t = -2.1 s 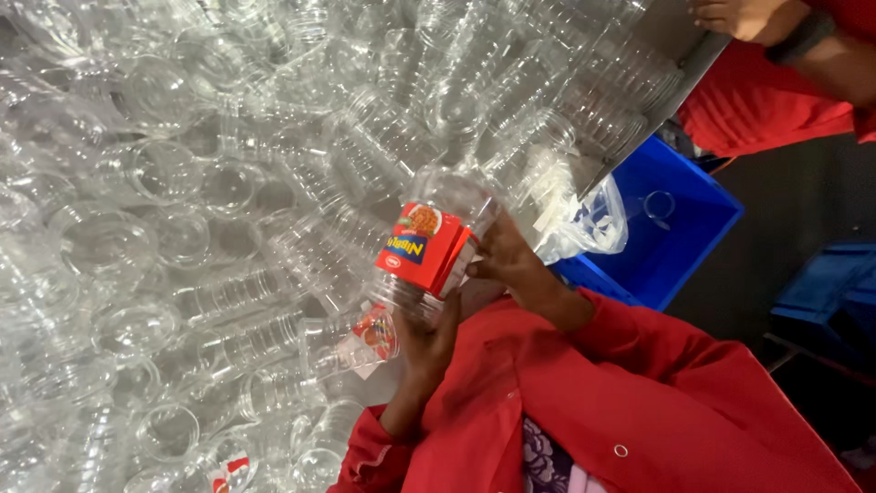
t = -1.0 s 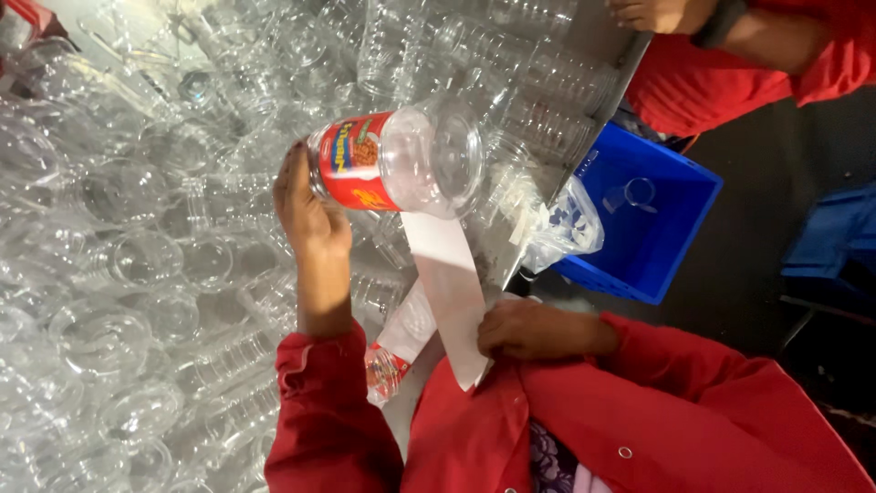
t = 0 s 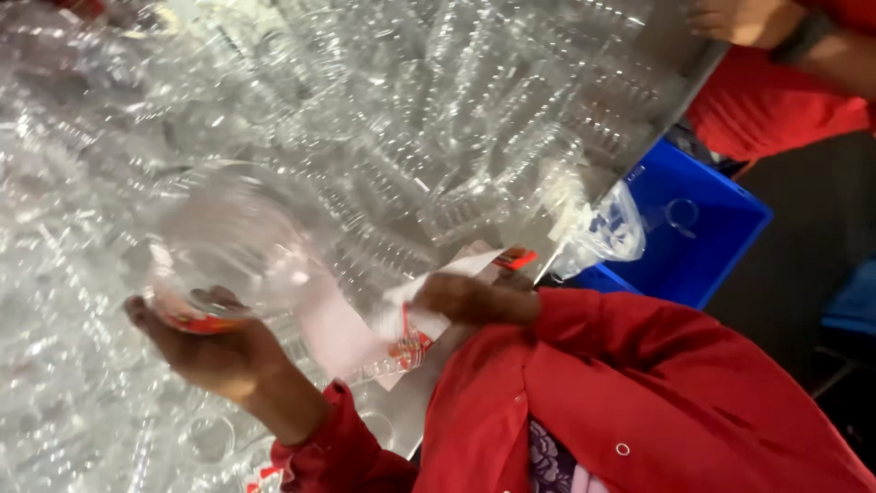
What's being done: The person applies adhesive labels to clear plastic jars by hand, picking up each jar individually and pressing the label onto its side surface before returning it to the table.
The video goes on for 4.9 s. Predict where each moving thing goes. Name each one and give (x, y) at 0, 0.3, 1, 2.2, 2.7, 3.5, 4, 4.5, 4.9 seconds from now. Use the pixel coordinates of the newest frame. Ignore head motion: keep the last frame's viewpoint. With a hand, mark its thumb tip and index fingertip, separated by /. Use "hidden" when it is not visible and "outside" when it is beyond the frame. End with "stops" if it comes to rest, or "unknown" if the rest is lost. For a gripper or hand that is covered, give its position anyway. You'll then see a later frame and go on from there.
clear plastic jar with red label: (226, 253) (280, 380) (371, 387) (405, 251) (388, 249) (384, 253) (379, 253) stops
creased red label strip: (458, 271) (443, 265) (444, 279) (548, 227) (439, 296) (445, 301) stops
left hand: (126, 314)/(128, 279) (224, 375)/(208, 342) (250, 368)/(255, 335) (432, 297)/(415, 291) (424, 297)/(406, 294) (423, 297)/(410, 296) (423, 301)/(404, 302) (424, 302)/(411, 306) (417, 306)/(404, 306)
right hand: (428, 299)/(414, 293) (396, 320)/(386, 317) (394, 322)/(347, 311) (443, 295)/(440, 287) (433, 297)/(426, 284) (430, 294)/(425, 282) (432, 293)/(427, 284) stops

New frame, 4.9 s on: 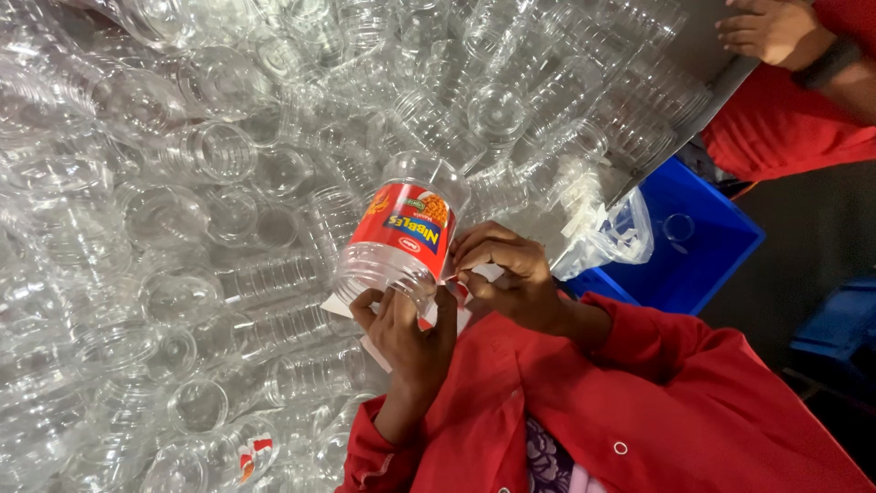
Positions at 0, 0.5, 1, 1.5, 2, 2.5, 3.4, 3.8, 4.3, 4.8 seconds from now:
clear plastic jar with red label: (404, 230) (409, 231) (407, 235) (408, 237) (405, 243) (398, 76) hidden hidden hidden hidden
creased red label strip: (472, 285) (470, 303) (471, 298) (528, 236) (470, 283) (518, 266) (541, 264) (524, 269) (559, 240) hidden
left hand: (442, 287)/(431, 285) (450, 292)/(428, 284) (434, 295)/(419, 293) (401, 305)/(386, 297) (410, 282)/(393, 289) (357, 148)/(340, 124) (518, 269)/(504, 232) (475, 247)/(495, 248) (483, 271)/(479, 246) (385, 274)/(380, 249)
right hand: (459, 279)/(459, 270) (452, 277)/(452, 269) (458, 281)/(458, 277) (552, 191)/(548, 186) (458, 283)/(461, 263) (512, 239)/(507, 242) (525, 258)/(515, 229) (521, 280)/(510, 251) (565, 242)/(565, 224) (580, 232)/(572, 225)

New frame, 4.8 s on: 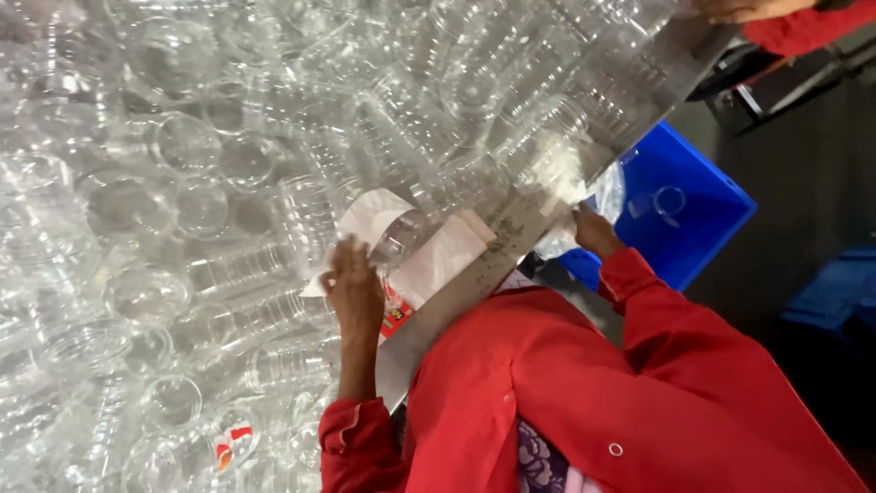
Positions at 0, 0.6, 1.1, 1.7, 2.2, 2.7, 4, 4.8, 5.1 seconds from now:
red label with white back: (359, 230) (348, 236) (428, 206) (511, 266) (493, 300) (409, 243) (486, 242) (599, 253) (582, 241)
clear plastic jar: hidden hidden hidden hidden hidden hidden hidden (374, 225) (503, 297)
left hand: (372, 268)/(366, 243) (398, 199)/(397, 187) (420, 220)/(432, 187) (502, 276)/(500, 265) (492, 276)/(493, 258) (288, 256)/(253, 245) (450, 233)/(446, 226) (386, 238)/(324, 197) (486, 279)/(463, 241)
right hand: (572, 218)/(564, 210) (560, 235)/(560, 217) (525, 232)/(506, 230) (512, 248)/(513, 250) (564, 191)/(545, 207) (519, 227)/(513, 231) (591, 229)/(599, 213) (597, 237)/(587, 220) (572, 220)/(563, 210)

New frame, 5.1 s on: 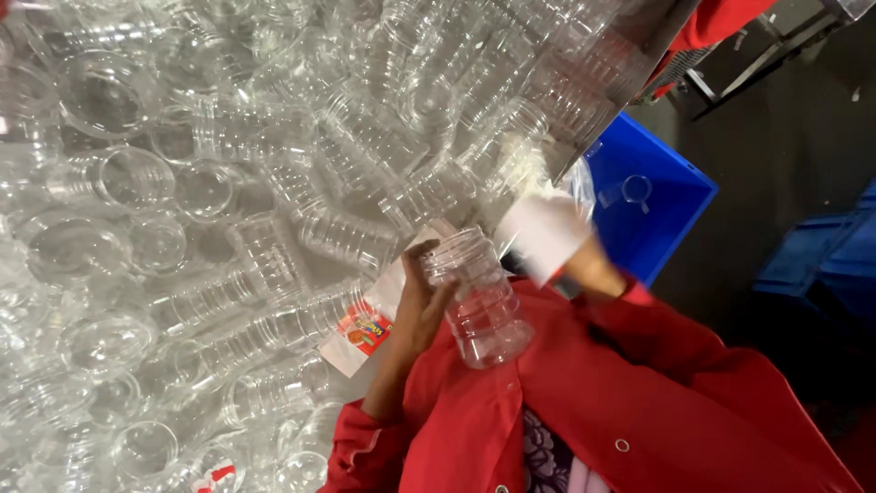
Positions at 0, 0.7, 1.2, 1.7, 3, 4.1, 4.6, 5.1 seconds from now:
red label with white back: (543, 236) (515, 269) (450, 237) (436, 251) hidden hidden hidden hidden
clear plastic jar: (476, 299) (478, 296) (450, 227) (440, 247) hidden hidden hidden hidden
red label with white back: hidden hidden hidden hidden (417, 271) (424, 250) (446, 302) (453, 310)
left hand: (456, 284)/(430, 248) (449, 313)/(435, 262) (442, 277)/(448, 267) (439, 286)/(433, 282) (419, 267)/(398, 238) (427, 252)/(402, 230) (446, 279)/(441, 270) (453, 281)/(450, 272)
right hand: (533, 215)/(523, 206) (502, 258)/(498, 243) (486, 278)/(477, 252) (479, 254)/(474, 183) (426, 237)/(426, 231) (448, 235)/(441, 231) (451, 277)/(447, 264) (459, 279)/(456, 270)

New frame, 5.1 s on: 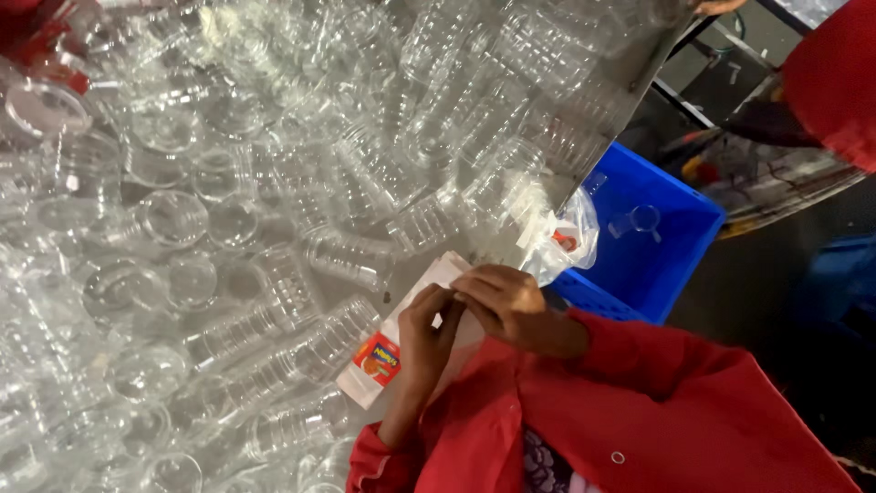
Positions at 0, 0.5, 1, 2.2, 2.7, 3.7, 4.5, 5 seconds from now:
red label with white back: (463, 329) (475, 332) (477, 331) (472, 319) (482, 319) (487, 310) (465, 292) (469, 302)
left hand: (461, 301)/(458, 293) (476, 305)/(466, 307) (471, 307)/(471, 300) (464, 306)/(458, 302) (466, 309)/(458, 307) (470, 306)/(464, 306) (446, 312)/(449, 302) (455, 312)/(453, 305)
right hand: (465, 298)/(462, 290) (478, 291)/(473, 285) (479, 300)/(478, 292) (473, 291)/(480, 291) (475, 290)/(477, 286) (491, 297)/(486, 282) (573, 241)/(566, 227) (557, 240)/(564, 230)

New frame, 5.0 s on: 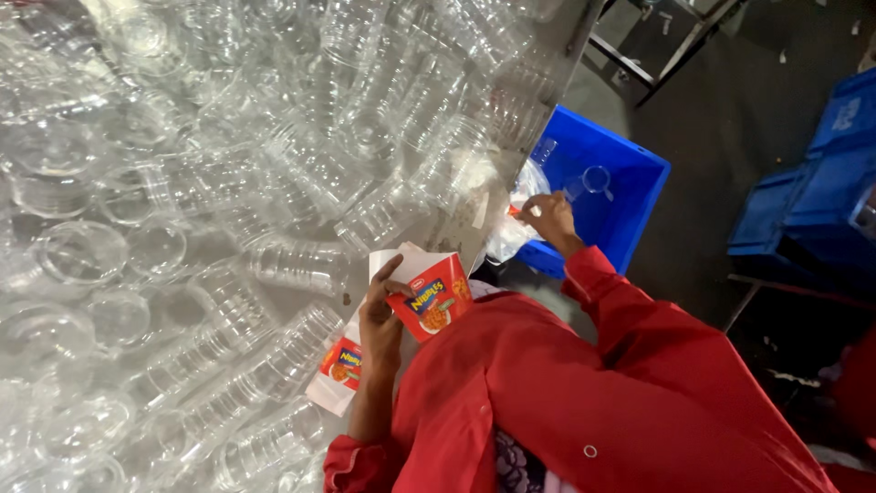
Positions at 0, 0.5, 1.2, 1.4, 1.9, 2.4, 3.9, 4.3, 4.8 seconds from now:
red label with white back: (427, 292) (477, 279) (544, 170) (479, 309) (466, 295) (407, 250) (412, 16) stops
clear plastic jar: (376, 219) (376, 219) (445, 311) (446, 303) (449, 300) (403, 244) (412, 25) stops
red label with white back: hidden hidden hidden hidden hidden hidden (376, 255) (417, 286) (426, 308)
left hand: (414, 303)/(411, 297) (385, 275)/(351, 255) (418, 312)/(398, 267) (410, 296)/(392, 262) (428, 331)/(400, 270) (401, 294)/(408, 284) (371, 290)/(332, 271) (406, 288)/(398, 286) (413, 284)/(408, 274)
right hand: (511, 212)/(517, 200) (497, 254)/(486, 252) (519, 175)/(507, 175) (460, 253)/(455, 249) (449, 275)/(446, 263) (443, 268)/(457, 207) (381, 238)/(374, 229) (394, 269)/(391, 258) (444, 229)/(435, 230)

